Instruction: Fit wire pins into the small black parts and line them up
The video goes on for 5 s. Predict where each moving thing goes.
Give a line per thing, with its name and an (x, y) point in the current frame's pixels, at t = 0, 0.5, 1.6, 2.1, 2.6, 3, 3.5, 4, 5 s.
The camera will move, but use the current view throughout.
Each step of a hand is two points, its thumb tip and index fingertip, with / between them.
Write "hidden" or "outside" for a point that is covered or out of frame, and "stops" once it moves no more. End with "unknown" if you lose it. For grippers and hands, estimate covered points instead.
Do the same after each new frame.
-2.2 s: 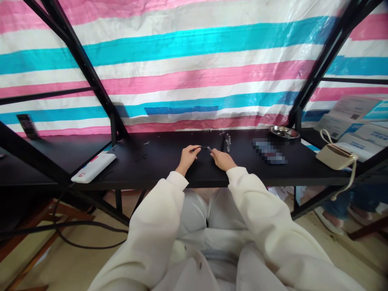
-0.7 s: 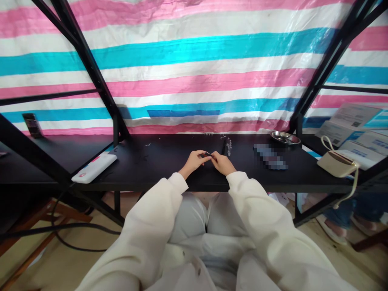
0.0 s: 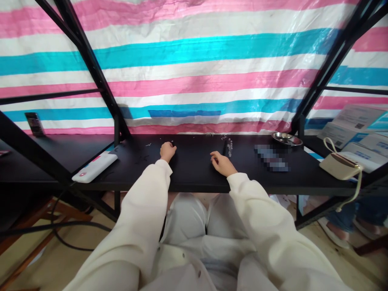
small dark tube part: hidden hidden hidden hidden (230, 154) (230, 154) (217, 153) (214, 153) (211, 153)
left hand: (175, 148)/(174, 148) (175, 150)/(172, 149) (218, 157)/(222, 146) (220, 154)/(222, 154) (204, 152)/(204, 151) (202, 153)/(201, 151) (205, 154)/(204, 153) stops
right hand: (213, 161)/(209, 155) (215, 158)/(211, 155) (229, 157)/(231, 156) (229, 157)/(231, 155) (229, 157)/(231, 156) (228, 157)/(230, 156) (218, 158)/(219, 158) (218, 158)/(218, 158) (214, 154)/(212, 156)

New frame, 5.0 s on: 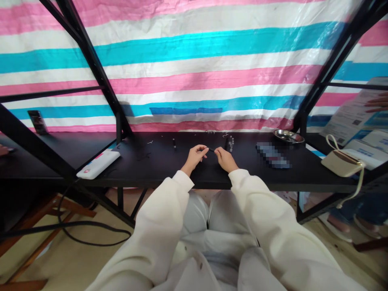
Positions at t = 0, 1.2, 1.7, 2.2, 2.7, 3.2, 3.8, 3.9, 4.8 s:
small dark tube part: (212, 150) (169, 141) stops
small dark tube part: hidden hidden hidden hidden hidden (231, 149) (231, 148) (231, 148) (212, 148)
thin wire pin: hidden hidden hidden hidden hidden hidden hidden (221, 150) (204, 149)
left hand: (209, 149)/(207, 148) (174, 147)/(172, 148) (172, 149)/(170, 149) (172, 148)/(171, 149) (173, 150)/(170, 150) (213, 153)/(217, 146) (223, 150)/(223, 149) (220, 150)/(220, 150) (202, 151)/(203, 150)
right hand: (216, 151)/(214, 153) (214, 152)/(215, 159) (214, 152)/(215, 159) (216, 151)/(216, 158) (228, 154)/(228, 156) (229, 152)/(232, 151) (228, 151)/(232, 150) (228, 151)/(232, 150) (217, 152)/(214, 151)

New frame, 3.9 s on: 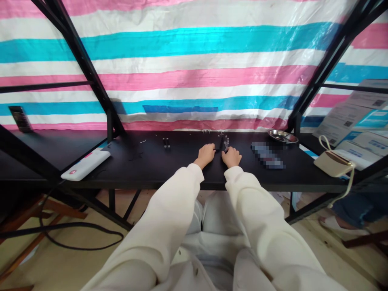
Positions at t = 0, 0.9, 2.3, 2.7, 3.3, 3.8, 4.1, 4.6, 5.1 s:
small dark tube part: (226, 148) (207, 148) (205, 148) (203, 150) (199, 150) (198, 150) (187, 145) (174, 144) (172, 142)
thin wire pin: (216, 150) (198, 149) hidden hidden hidden hidden hidden hidden hidden
left hand: (215, 150)/(215, 150) (197, 151)/(197, 150) (200, 156)/(202, 140) (200, 155)/(201, 140) (201, 151)/(200, 148) (204, 152)/(201, 150) (194, 149)/(191, 150) (177, 148)/(176, 150) (175, 146)/(171, 147)
right hand: (223, 151)/(227, 150) (211, 152)/(209, 151) (210, 151)/(210, 151) (208, 149)/(208, 150) (205, 152)/(204, 151) (204, 153)/(202, 152) (203, 158)/(199, 154) stops

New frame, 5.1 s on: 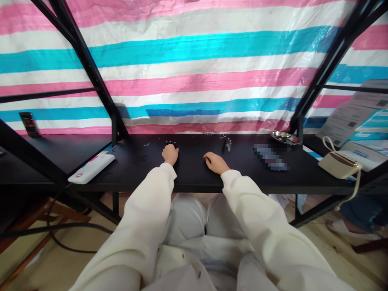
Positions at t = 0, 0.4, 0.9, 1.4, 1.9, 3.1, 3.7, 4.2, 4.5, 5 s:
small dark tube part: hidden hidden hidden hidden hidden (229, 148) (219, 148) (211, 150) stops
left hand: (178, 149)/(174, 150) (178, 148)/(173, 149) (179, 149)/(173, 149) (212, 155)/(215, 148) (221, 152)/(226, 143) (200, 150)/(199, 150) (200, 150)/(198, 149) (201, 151)/(200, 149) stops
right hand: (207, 159)/(203, 159) (208, 159)/(203, 158) (223, 152)/(221, 154) (227, 156)/(228, 153) (226, 156)/(227, 153) (221, 154)/(227, 150) (218, 155)/(218, 154) (216, 151)/(215, 151) stops

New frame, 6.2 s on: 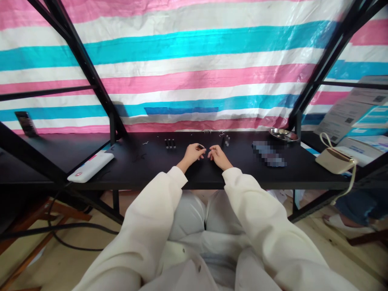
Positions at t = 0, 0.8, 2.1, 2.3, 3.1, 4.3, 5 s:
small dark tube part: (203, 148) (179, 143) stops
small dark tube part: hidden hidden hidden hidden (226, 140) (225, 143) (214, 145)
thin wire pin: hidden hidden hidden hidden hidden (210, 142) (193, 147)
left hand: (206, 150)/(205, 149) (183, 147)/(180, 148) (183, 149)/(180, 150) (190, 151)/(187, 154) (215, 149)/(219, 140) (210, 143)/(212, 142) (192, 147)/(191, 145)
right hand: (211, 150)/(211, 150) (211, 153)/(211, 151) (224, 153)/(224, 151) (221, 152)/(224, 148) unknown

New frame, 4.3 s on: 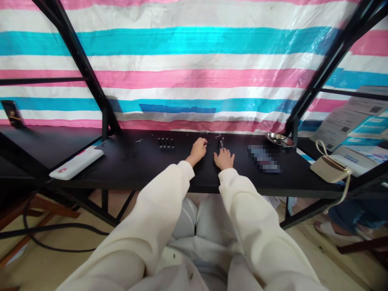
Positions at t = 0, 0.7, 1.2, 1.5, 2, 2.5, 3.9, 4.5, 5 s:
small dark tube part: (221, 145) (210, 147) (201, 148) (201, 148) (201, 148) (200, 150) (199, 153) (195, 151) (178, 145)
thin wire pin: (206, 144) (188, 148) (190, 148) (191, 147) (192, 147) hidden hidden hidden hidden
left hand: (206, 145)/(208, 144) (187, 148)/(186, 146) (189, 148)/(189, 147) (189, 147)/(189, 146) (191, 148)/(190, 145) (195, 149)/(195, 148) (200, 155)/(198, 154) (200, 153)/(198, 152) (184, 148)/(181, 149)

